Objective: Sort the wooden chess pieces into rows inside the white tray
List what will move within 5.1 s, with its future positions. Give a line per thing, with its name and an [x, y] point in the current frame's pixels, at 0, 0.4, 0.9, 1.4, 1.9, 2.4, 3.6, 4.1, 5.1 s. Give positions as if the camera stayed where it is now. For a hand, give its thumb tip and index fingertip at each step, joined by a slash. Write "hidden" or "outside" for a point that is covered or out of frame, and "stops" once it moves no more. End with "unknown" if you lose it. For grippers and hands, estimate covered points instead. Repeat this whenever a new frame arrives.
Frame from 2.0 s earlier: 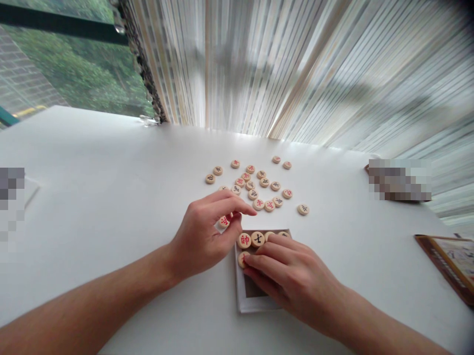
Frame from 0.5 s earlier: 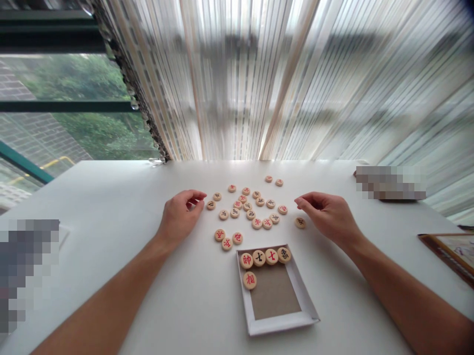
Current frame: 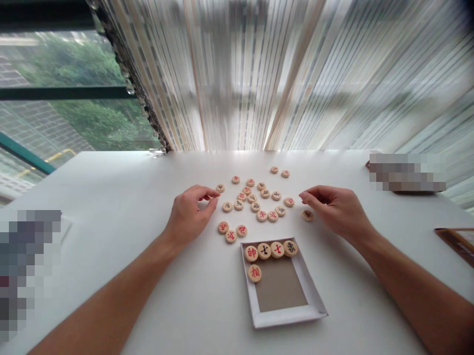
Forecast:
round wooden chess piece with red 相 character: [241, 196] [241, 196] [241, 196] [241, 200] [240, 204] [240, 208] [278, 235] [279, 237] [276, 233]
left hand: [216, 198]/[219, 197] [220, 202]/[224, 201] [222, 203]/[226, 203] [243, 209]/[249, 197] [242, 209]/[242, 210] [236, 207]/[244, 207] [268, 235]/[277, 231] [276, 242]/[280, 232] [277, 236]/[280, 228]
right hand: [301, 195]/[299, 200] [300, 195]/[298, 200] [297, 197]/[296, 204] [293, 200]/[291, 207] [289, 201]/[289, 207] [291, 201]/[290, 208] [273, 252]/[272, 226] [275, 248]/[274, 235] [279, 237]/[266, 226]

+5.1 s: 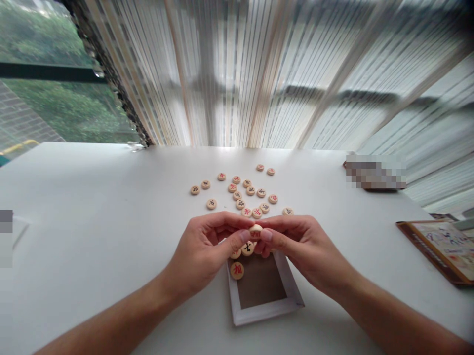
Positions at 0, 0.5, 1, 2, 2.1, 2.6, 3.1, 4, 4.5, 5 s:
round wooden chess piece with red 相 character: [256, 232] [256, 230] [263, 239] [262, 241] [263, 242] [258, 244] [256, 240] [256, 235] stops
left hand: [257, 234]/[259, 226] [263, 242]/[267, 224] [257, 249]/[264, 235] [257, 252]/[267, 239] [257, 252]/[265, 239] [262, 257]/[264, 242] [258, 250]/[262, 234] [252, 242]/[257, 225] [253, 244]/[256, 235] [255, 247]/[258, 228]
right hand: [258, 236]/[247, 225] [257, 241]/[246, 220] [250, 265]/[254, 243] [252, 263]/[246, 241] [251, 261]/[246, 244] [253, 257]/[244, 247] [255, 262]/[242, 233] [256, 247]/[253, 231] [259, 244]/[256, 238] [254, 246]/[253, 236]

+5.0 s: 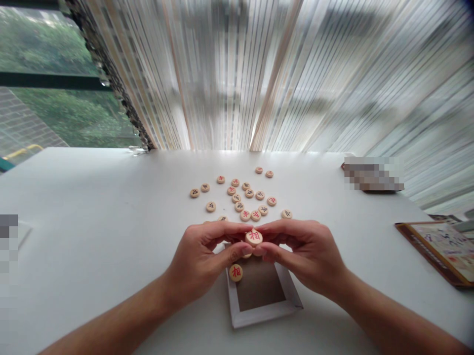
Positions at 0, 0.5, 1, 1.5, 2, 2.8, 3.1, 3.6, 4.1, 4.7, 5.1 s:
round wooden chess piece with red 相 character: [254, 237] [253, 243] [256, 250] [257, 250] [259, 255] [256, 247] [257, 250] [253, 261] [240, 273] stops
left hand: [254, 248]/[257, 229] [257, 257]/[259, 231] [258, 262]/[270, 245] [262, 260]/[265, 243] [262, 262]/[270, 247] [250, 250]/[258, 248] [249, 252]/[258, 252] [228, 233]/[242, 229] [225, 229]/[239, 226] stops
right hand: [253, 247]/[251, 237] [251, 248]/[253, 259] [247, 259]/[263, 264] [250, 263]/[262, 260] [249, 259]/[265, 265] [250, 257]/[247, 250] [251, 261]/[251, 253] [251, 268]/[257, 262] [242, 278]/[243, 275] [237, 279]/[241, 273] [239, 284]/[241, 275]

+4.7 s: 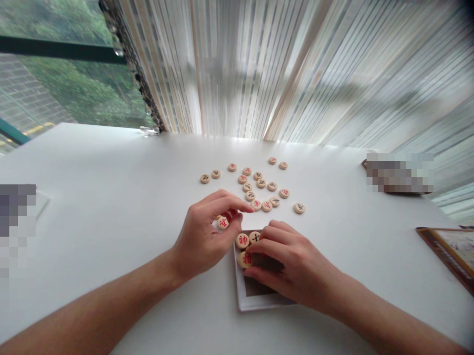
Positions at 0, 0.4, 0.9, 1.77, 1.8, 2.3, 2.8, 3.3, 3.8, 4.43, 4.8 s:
left hand: [238, 215]/[254, 214] [239, 216]/[254, 214] [234, 209]/[246, 207] [216, 187]/[219, 184] [216, 188]/[219, 185] stops
right hand: [246, 266]/[250, 260] [247, 270]/[250, 262] [251, 266]/[258, 258] [297, 186]/[297, 196] stops

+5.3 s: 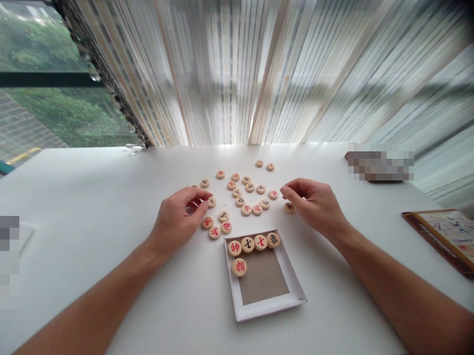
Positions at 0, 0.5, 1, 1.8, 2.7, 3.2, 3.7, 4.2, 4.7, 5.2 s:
round wooden chess piece with black 馬 character: [224, 217] [224, 217] [224, 217] [224, 217] [235, 223] [243, 227] [253, 235] [258, 238] stops
left hand: [208, 201]/[211, 198] [208, 202]/[213, 199] [210, 203]/[214, 203] [218, 214]/[230, 207] [220, 207]/[226, 206] [248, 233]/[247, 216] [254, 237]/[263, 228] [257, 242]/[263, 231] [255, 240]/[262, 230] [260, 243]/[260, 236]
right hand: [280, 188]/[280, 196] [279, 190]/[278, 197] [277, 192]/[277, 199] [271, 195]/[274, 203] [272, 199]/[272, 205] [261, 222]/[261, 225] [255, 237]/[258, 244] [249, 243]/[255, 247] [252, 239]/[248, 238] [248, 252]/[245, 236]

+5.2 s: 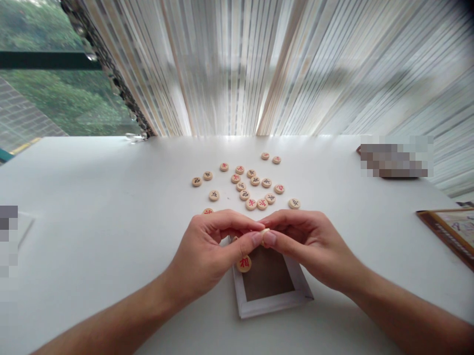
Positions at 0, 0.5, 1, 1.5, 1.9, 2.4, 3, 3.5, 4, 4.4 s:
left hand: [268, 240]/[267, 233] [269, 231]/[271, 217] [270, 241]/[270, 218] [267, 246]/[269, 224] [262, 250]/[276, 233] [267, 251]/[271, 231] [262, 247]/[274, 228] [270, 253]/[275, 237] [271, 251]/[270, 229] [264, 238]/[265, 219]
right hand: [255, 250]/[252, 233] [267, 231]/[253, 225] [268, 234]/[251, 213] [259, 260]/[258, 224] [255, 261]/[264, 244] [264, 237]/[263, 246] [256, 260]/[252, 236] [258, 256]/[258, 248] [261, 250]/[248, 233] [266, 234]/[257, 217]

